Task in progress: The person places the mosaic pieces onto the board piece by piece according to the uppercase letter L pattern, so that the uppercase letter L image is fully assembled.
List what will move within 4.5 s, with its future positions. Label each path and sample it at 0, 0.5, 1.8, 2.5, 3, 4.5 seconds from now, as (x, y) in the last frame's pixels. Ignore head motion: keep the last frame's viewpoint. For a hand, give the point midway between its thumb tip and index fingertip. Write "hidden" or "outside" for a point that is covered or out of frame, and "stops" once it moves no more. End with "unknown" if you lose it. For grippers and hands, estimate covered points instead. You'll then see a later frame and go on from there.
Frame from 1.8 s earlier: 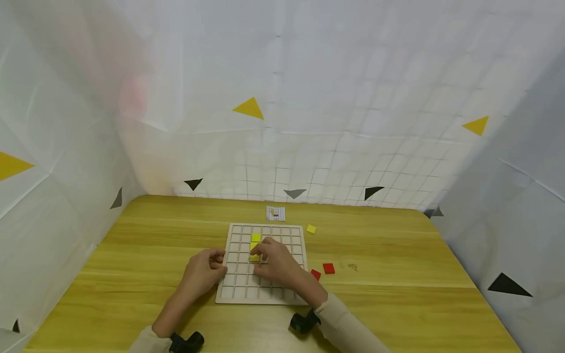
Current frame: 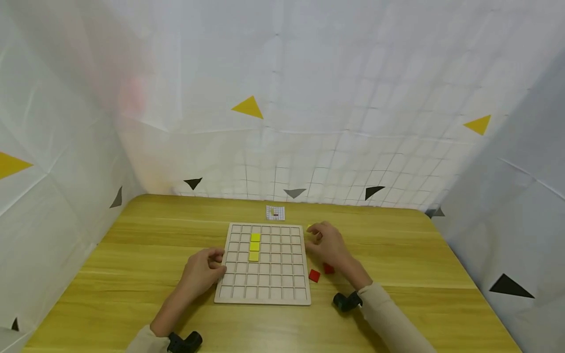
yellow square tile: (310, 229) (310, 229) (312, 228) (314, 230) (316, 232) (290, 249)
right hand: (314, 238) (319, 232) (316, 229) (318, 231) (320, 234) (294, 252)

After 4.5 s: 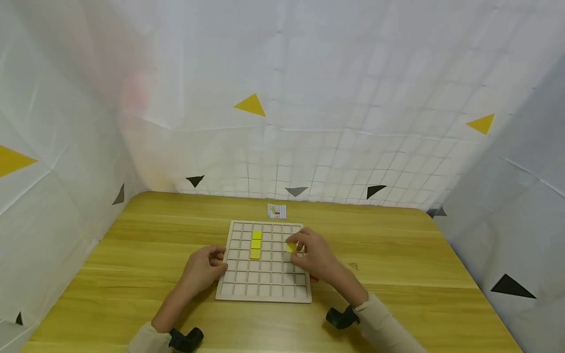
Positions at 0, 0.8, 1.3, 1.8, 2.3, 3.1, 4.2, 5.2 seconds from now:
yellow square tile: (291, 247) (267, 259) (259, 262) (254, 264) stops
right hand: (295, 250) (270, 261) (261, 265) (257, 266) (256, 267) (259, 269) (284, 283) (320, 275)

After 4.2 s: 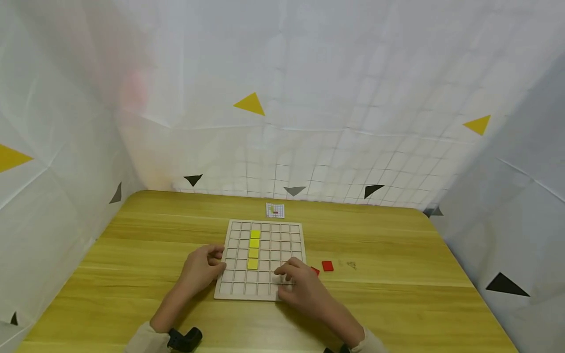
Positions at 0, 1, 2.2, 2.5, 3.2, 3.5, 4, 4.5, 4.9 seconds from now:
red square tile: (315, 271) (315, 271) (313, 274) (313, 273) (309, 268) (303, 267) (292, 265) (283, 261) (275, 261)
right hand: (283, 282) (319, 274) (317, 275) (319, 274) (311, 270) (307, 269) (295, 267) (285, 264) (277, 264)

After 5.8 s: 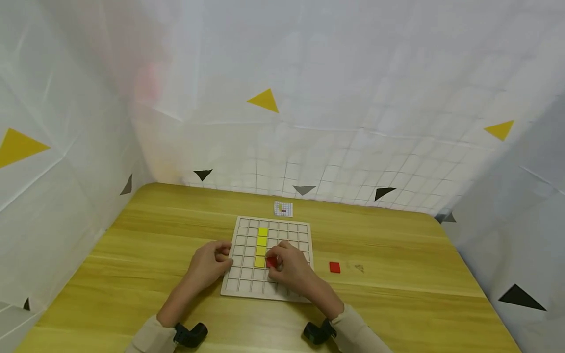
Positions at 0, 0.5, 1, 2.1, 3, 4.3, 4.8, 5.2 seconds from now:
right hand: (274, 264) (273, 265) (278, 264) (307, 282) (335, 287) (350, 277) (348, 271) (343, 268)

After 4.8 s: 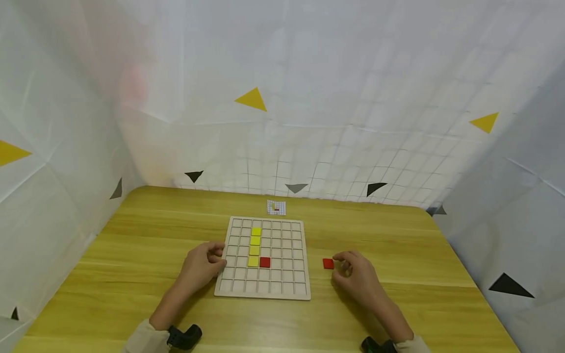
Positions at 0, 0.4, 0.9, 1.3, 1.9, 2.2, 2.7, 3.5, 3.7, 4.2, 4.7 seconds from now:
red square tile: (328, 264) (328, 264) (327, 264) (328, 265) (326, 264) (324, 262) (312, 262) (292, 263) (289, 262) (281, 261) (277, 261)
right hand: (341, 267) (336, 265) (331, 265) (331, 265) (329, 264) (327, 263) (315, 264) (295, 265) (291, 265) (283, 264) (280, 264)

